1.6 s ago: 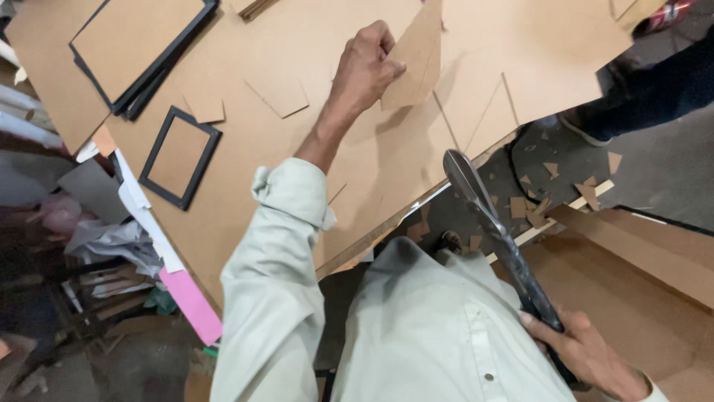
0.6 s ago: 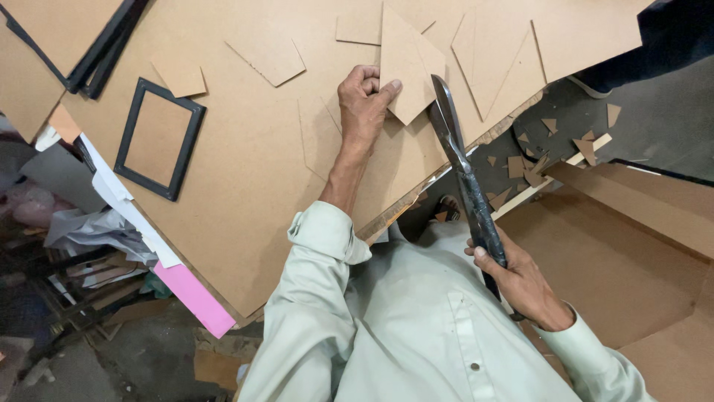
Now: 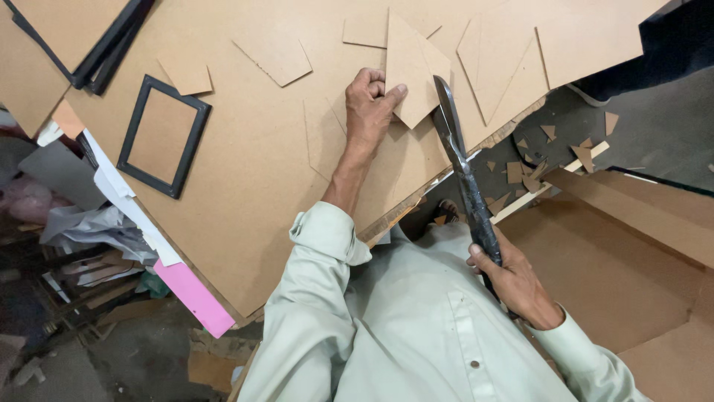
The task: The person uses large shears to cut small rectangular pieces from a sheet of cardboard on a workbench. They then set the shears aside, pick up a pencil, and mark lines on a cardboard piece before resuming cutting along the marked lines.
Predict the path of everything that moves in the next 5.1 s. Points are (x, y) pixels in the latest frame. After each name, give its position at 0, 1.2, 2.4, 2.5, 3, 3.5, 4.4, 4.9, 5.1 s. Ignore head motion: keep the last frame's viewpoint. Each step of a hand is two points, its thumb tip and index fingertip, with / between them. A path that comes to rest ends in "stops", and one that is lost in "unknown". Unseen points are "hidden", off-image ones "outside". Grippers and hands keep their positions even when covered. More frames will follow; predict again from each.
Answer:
large black metal shears: (470, 188) (462, 191) (461, 191) (460, 190) (462, 191) (472, 197) (488, 219) stops
tapered cardboard piece: (414, 70) (415, 75) (428, 108) (428, 113) (434, 126) (415, 130) (392, 133) (416, 123) (420, 118)
left hand: (403, 87)/(393, 79) (413, 96)/(390, 58) (424, 127)/(404, 89) (426, 132)/(407, 94) (430, 143)/(412, 105) (414, 146)/(402, 101) (382, 164)/(358, 117) (401, 146)/(391, 95) (403, 149)/(391, 94)
right hand: (471, 249)/(475, 224) (466, 254)/(471, 265) (460, 251)/(462, 249) (460, 251)/(460, 251) (459, 251)/(458, 252) (470, 262)/(473, 269) (485, 285)/(494, 309) (494, 292)/(496, 279) (494, 288)/(499, 265)

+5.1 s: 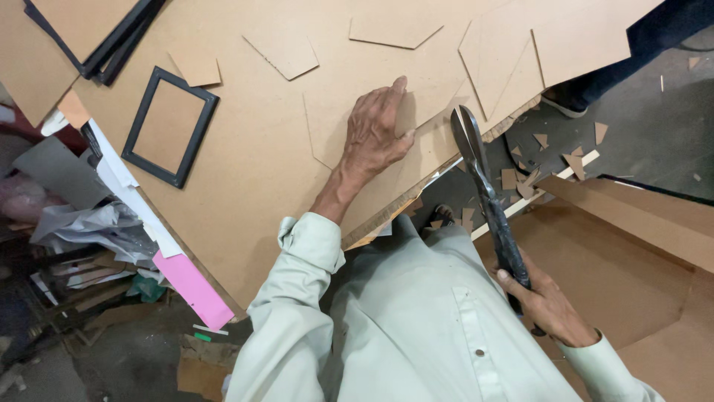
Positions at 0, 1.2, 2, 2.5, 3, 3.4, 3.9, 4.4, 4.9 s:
large black metal shears: (491, 204) (480, 181) (481, 184) (474, 155) (500, 133) (493, 139) (486, 151) (473, 160) (481, 174)
tapered cardboard piece: (430, 100) (431, 109) (267, 134) (331, 38) (414, 13) outside outside stops
left hand: (410, 134)/(401, 79) (415, 138)/(409, 86) (283, 145)/(231, 122) (344, 71)/(293, 14) (402, 25)/outside (400, 10)/outside (301, 70)/(267, 10) (303, 70)/(272, 15) (411, 59)/(409, 32)
right hand: (498, 273)/(502, 253) (486, 246)/(490, 242) (483, 259)/(500, 239) (507, 215)/(519, 177) (581, 174)/(564, 130) (550, 181)/(546, 148) (505, 211)/(516, 189) (486, 231)/(495, 216) (493, 241)/(504, 224)

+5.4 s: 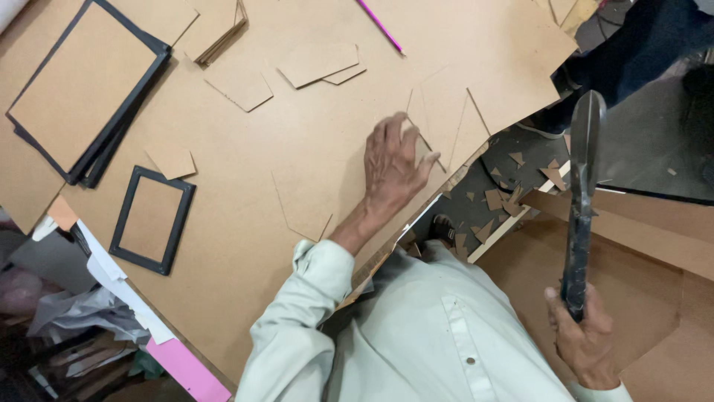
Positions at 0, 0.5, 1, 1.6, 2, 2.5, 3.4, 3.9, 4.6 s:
large black metal shears: (580, 210) (546, 246) (499, 248) (476, 231) (461, 219) (458, 217) (457, 210) (454, 211) (454, 203)
tapered cardboard piece with pencil lines: (437, 117) (451, 130) (378, 119) (397, 113) (405, 117) (406, 118) (413, 124) (412, 126) (418, 139)
left hand: (437, 164)/(415, 138) (439, 108)/(472, 100) (374, 118)/(355, 110) (393, 123)/(381, 111) (400, 127)/(387, 113) (402, 127)/(389, 114) (404, 137)/(387, 111) (408, 142)/(392, 115) (414, 150)/(399, 123)
right hand: (550, 294)/(559, 289) (533, 322)/(540, 320) (525, 327)/(523, 318) (489, 294)/(483, 278) (470, 283)/(472, 254) (466, 281)/(469, 256) (464, 276)/(472, 237) (458, 274)/(466, 235) (455, 264)/(464, 226)

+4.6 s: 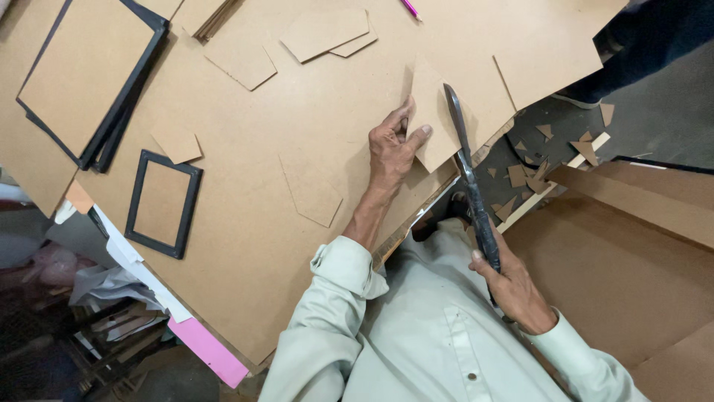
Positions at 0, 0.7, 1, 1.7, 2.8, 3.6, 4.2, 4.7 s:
large black metal shears: (472, 188) (472, 183) (479, 181) (492, 204) (478, 180) (670, 169) (507, 129) (446, 49)
tapered cardboard piece with pencil lines: (434, 116) (439, 120) (431, 120) (425, 99) (420, 104) (378, 119) (396, 108) (343, 44)
left hand: (429, 129)/(413, 99) (434, 136)/(418, 105) (419, 128)/(411, 96) (418, 125)/(406, 82) (416, 131)/(409, 86) (504, 130)/(486, 76) (386, 126)/(386, 106) (331, 74)/(331, 26)
right hand: (471, 253)/(482, 212) (470, 247)/(477, 212) (474, 250)/(478, 249) (506, 276)/(502, 250) (488, 245)/(487, 219) (630, 265)/(628, 259) (509, 208)/(519, 182) (457, 120)/(474, 75)

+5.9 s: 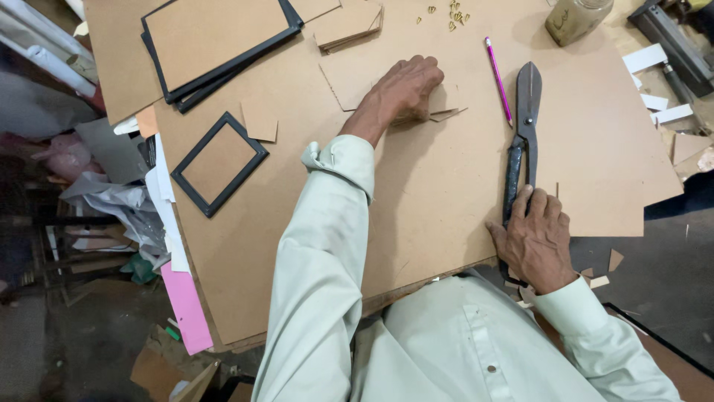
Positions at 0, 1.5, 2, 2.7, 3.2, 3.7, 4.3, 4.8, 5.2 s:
large black metal shears: (522, 156) (451, 178) stops
tapered cardboard piece with pencil lines: (437, 103) (357, 168) (333, 182) hidden hidden hidden hidden hidden hidden
tapered cardboard piece: (345, 85) (345, 85) (341, 82) (334, 160) (337, 161) (306, 164) (299, 207) hidden hidden
tapered cardboard piece: (348, 221) (348, 221) (348, 221) (348, 221) (348, 221) (348, 221) (357, 221) (323, 213) (333, 199)
stack of tapered cardboard pieces: (348, 27) (348, 27) (348, 27) (348, 27) (331, 24) (371, 81) (401, 102) stops
left hand: (422, 115)/(432, 90) (347, 177)/(355, 151) (314, 169)/(313, 167) (315, 160)/(312, 149) (311, 154)/(304, 144) (279, 164)/(277, 154) (278, 206)/(273, 189) (285, 191)/(307, 182) (316, 196)/(319, 181)
right hand: (490, 226)/(529, 188) (364, 199)/(367, 175) (329, 108)/(347, 76) (332, 128)/(335, 108) (331, 46)/(307, 2) (374, 97)/(372, 66) (373, 220)/(344, 197) (354, 219)/(315, 214) (386, 131)/(373, 94)

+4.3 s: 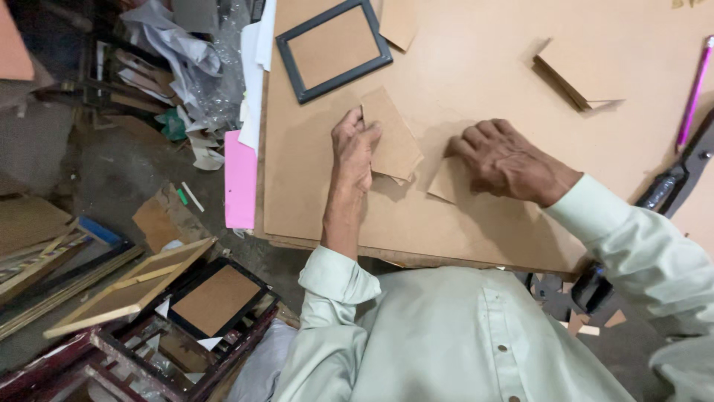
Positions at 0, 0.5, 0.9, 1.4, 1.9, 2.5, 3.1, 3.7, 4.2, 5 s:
tapered cardboard piece: (452, 179) (438, 153) (442, 146) hidden hidden hidden hidden hidden hidden hidden
left hand: (379, 126)/(379, 105) (402, 114)/(425, 114) (429, 134)/(436, 119) (471, 124)/(466, 109) (486, 117)/(480, 104) (490, 100)/(479, 97) (513, 119)/(469, 100) (489, 111)/(465, 95) (483, 105)/(467, 92) (486, 105)/(467, 97)
right hand: (472, 184)/(452, 148) (475, 177)/(439, 154) (555, 96)/(571, 45) (578, 91)/(606, 40) (535, 103)/(561, 69) (581, 87)/(609, 59) (566, 102)/(598, 62) (539, 98)/(572, 61) (571, 94)/(610, 57) (577, 92)/(609, 65)

